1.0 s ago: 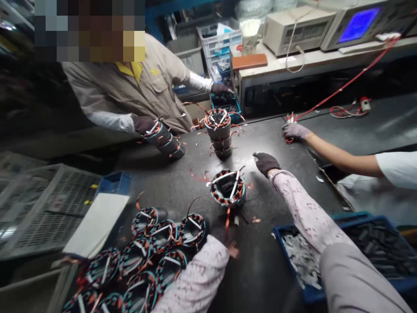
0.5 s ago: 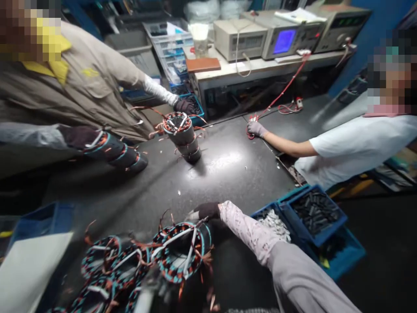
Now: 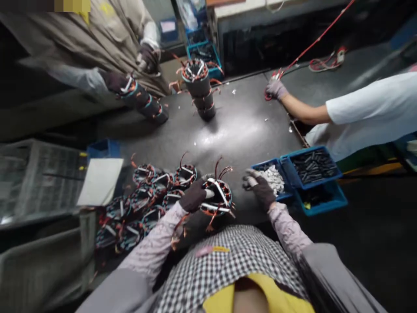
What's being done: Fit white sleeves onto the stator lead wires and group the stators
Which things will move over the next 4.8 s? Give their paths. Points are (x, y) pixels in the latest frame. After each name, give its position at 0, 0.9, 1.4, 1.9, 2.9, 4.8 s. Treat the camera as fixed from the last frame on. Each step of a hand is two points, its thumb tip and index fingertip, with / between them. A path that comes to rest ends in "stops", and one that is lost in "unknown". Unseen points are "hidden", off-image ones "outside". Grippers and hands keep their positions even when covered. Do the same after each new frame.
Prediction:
wound stator with orange lead wires: (216, 197) (243, 204) (237, 199) (230, 206) (225, 216) (234, 215)
left hand: (214, 192)/(217, 179) (242, 230)/(244, 217) unknown
right hand: (255, 176)/(252, 169) (235, 203)/(235, 191) (229, 197)/(235, 187) (227, 195)/(231, 192) (224, 210)/(226, 200) (320, 200)/(319, 187)

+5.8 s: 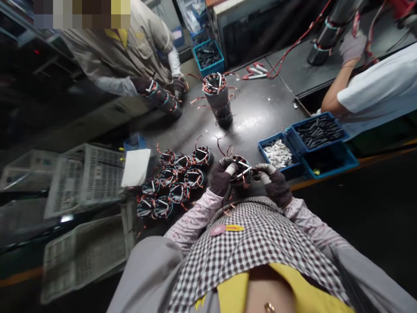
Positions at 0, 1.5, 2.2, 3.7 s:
left hand: (239, 163)/(235, 161) (240, 163)/(234, 161) (247, 163)/(238, 150) (234, 167)/(227, 158)
right hand: (259, 171)/(255, 168) (256, 169)/(252, 168) (255, 160)/(249, 154) unknown

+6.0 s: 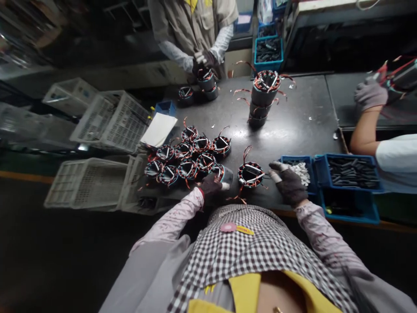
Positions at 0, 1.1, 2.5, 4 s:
wound stator with orange lead wires: (250, 176) (250, 178) (252, 177) (240, 150)
left hand: (230, 184)/(227, 180) (242, 190)/(244, 175) (247, 194)/(253, 185) (249, 193)/(250, 190)
right hand: (270, 169)/(270, 163) (252, 172)/(256, 172) (289, 178)/(285, 173) (244, 171)/(245, 166)

